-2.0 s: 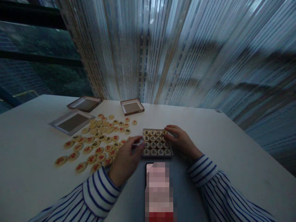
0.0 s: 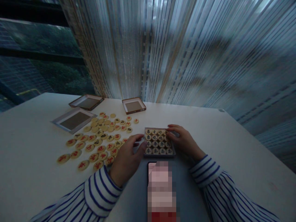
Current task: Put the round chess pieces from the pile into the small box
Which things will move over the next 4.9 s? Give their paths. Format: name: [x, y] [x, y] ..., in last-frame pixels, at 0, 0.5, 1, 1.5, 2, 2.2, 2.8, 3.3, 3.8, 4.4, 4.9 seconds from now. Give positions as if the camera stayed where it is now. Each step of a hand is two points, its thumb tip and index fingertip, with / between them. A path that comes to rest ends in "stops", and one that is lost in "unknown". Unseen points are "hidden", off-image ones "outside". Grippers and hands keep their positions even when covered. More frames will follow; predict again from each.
left hand: [146, 142]/[145, 136] [146, 142]/[145, 137] [146, 142]/[144, 136] [148, 145]/[146, 137] [147, 145]/[146, 137] [148, 145]/[146, 137] [146, 155]/[148, 142] [146, 153]/[148, 141] [131, 132]/[133, 133] [90, 159]/[89, 150] [94, 171]/[92, 160]
right hand: [168, 133]/[165, 131] [168, 133]/[164, 131] [170, 132]/[166, 129] [166, 136]/[162, 133] [167, 136]/[162, 133] [168, 136]/[162, 132] [173, 154]/[169, 140] [173, 155]/[167, 140] [181, 131]/[179, 133] [175, 136]/[174, 129] [167, 143]/[166, 133]

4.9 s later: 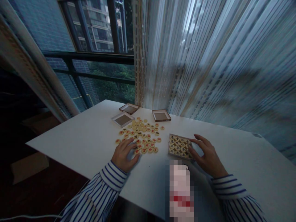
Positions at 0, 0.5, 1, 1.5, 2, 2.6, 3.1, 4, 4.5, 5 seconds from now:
round chess piece with red character: [144, 151] [144, 151] [144, 151] [143, 150] [160, 143] [184, 149] [183, 150] [183, 152] [194, 155] [192, 156]
left hand: [137, 153]/[137, 145] [142, 155]/[142, 148] [145, 152]/[144, 147] [144, 150]/[144, 146] [161, 146]/[160, 140] [189, 153]/[184, 146] [185, 155]/[183, 146] [181, 154]/[183, 149] [175, 144]/[176, 143] [174, 143]/[173, 142]
right hand: [189, 148]/[189, 141] [180, 155]/[178, 147] [179, 157]/[177, 148] [178, 158]/[177, 148] [186, 152]/[183, 148] [192, 152]/[188, 146] [189, 152]/[186, 147] [185, 155]/[185, 147] [195, 155]/[194, 151] [193, 157]/[191, 153]

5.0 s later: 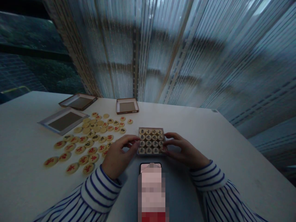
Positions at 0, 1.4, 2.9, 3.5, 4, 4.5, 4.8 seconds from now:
left hand: [139, 143]/[140, 140] [140, 143]/[141, 141] [133, 151]/[135, 146] [84, 175]/[87, 167] [83, 177]/[80, 168] [85, 175]/[79, 169] [89, 173]/[81, 166]
right hand: [164, 152]/[162, 147] [165, 152]/[162, 147] [167, 144]/[165, 138] [154, 154]/[151, 146] [143, 153]/[140, 146] [126, 172]/[123, 164] [126, 173]/[122, 164]

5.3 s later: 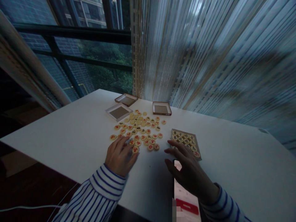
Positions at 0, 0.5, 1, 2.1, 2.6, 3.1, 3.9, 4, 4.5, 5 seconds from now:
round chess piece with red character: [136, 149] [138, 151] [154, 148] [187, 143] [185, 145] [186, 145] [186, 146] [186, 146] [187, 147] [189, 146]
left hand: [135, 151]/[133, 146] [136, 154]/[138, 148] [153, 152]/[155, 144] [187, 148]/[192, 140] [183, 149]/[184, 141] [184, 149]/[185, 142] [186, 148]/[184, 143] [186, 148]/[184, 144] [188, 149]/[185, 145] [183, 144]/[180, 141]
right hand: [168, 161]/[165, 153] [169, 160]/[166, 153] [176, 156]/[173, 152] [193, 149]/[191, 144] [189, 150]/[187, 143] [189, 152]/[189, 145] [188, 152]/[189, 145] [188, 152]/[189, 145] [188, 152]/[188, 144] [190, 149]/[190, 143]

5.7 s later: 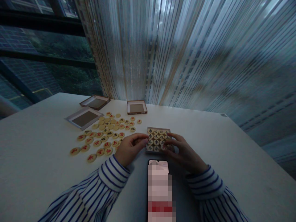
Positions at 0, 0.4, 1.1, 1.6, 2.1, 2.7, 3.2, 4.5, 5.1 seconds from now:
round chess piece with red character: [100, 152] [100, 152] [100, 152] [100, 152] [100, 152] [100, 152] hidden [96, 155] [135, 141]
left hand: [150, 141]/[149, 139] [149, 141]/[149, 139] [149, 141]/[149, 139] [148, 141]/[149, 139] [145, 140]/[146, 138] [135, 160]/[137, 157] [99, 162]/[101, 156] [96, 156]/[97, 149] [134, 145]/[136, 138]
right hand: [165, 150]/[163, 145] [165, 151]/[164, 146] [163, 149]/[162, 145] [164, 149]/[162, 145] [174, 138]/[172, 137] [167, 142]/[166, 140] [152, 150]/[150, 147] [144, 156]/[142, 153] [157, 149]/[154, 146]

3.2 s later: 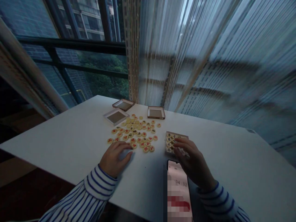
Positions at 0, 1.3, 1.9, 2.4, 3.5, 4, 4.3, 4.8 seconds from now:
round chess piece with red character: hidden [129, 145] [160, 139] [176, 146] [178, 147] stops
left hand: [131, 151]/[131, 147] [128, 147]/[129, 141] [159, 143]/[162, 138] [176, 150]/[176, 143] [178, 152]/[177, 146] [178, 148]/[179, 144] stops
right hand: [175, 150]/[173, 147] [167, 154]/[165, 151] [179, 150]/[176, 147] [184, 148]/[181, 144] [180, 153]/[181, 146] [180, 153]/[180, 146] [179, 153]/[182, 147] [178, 154]/[178, 145]

